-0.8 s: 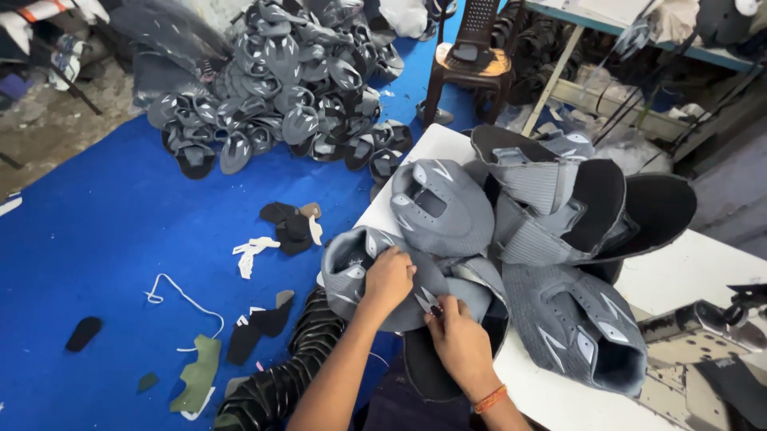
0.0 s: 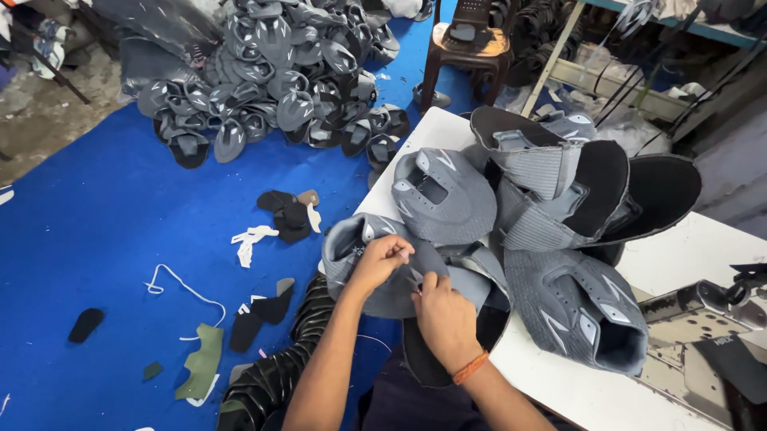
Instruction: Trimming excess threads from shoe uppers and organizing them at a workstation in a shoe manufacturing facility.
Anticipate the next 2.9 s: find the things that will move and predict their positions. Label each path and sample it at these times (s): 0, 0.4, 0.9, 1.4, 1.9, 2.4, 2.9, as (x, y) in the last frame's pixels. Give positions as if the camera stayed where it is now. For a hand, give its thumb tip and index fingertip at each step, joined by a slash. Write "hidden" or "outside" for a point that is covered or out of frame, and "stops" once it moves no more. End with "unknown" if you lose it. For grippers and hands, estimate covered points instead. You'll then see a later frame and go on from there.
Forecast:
small metal thread snips: (418, 283) (416, 277) (407, 288) (422, 282) (415, 296) (409, 283) (436, 259)
left hand: (409, 254)/(412, 253) (408, 250)/(410, 249) (404, 259)/(406, 255) (406, 296)/(397, 290) (401, 300)/(395, 304) (403, 301)/(395, 303) (356, 315)/(340, 301)
right hand: (414, 296)/(431, 287) (411, 287)/(431, 282) (409, 291)/(420, 288) (422, 292)/(437, 285) (419, 307)/(434, 295) (407, 290)/(423, 281) (434, 270)/(438, 263)

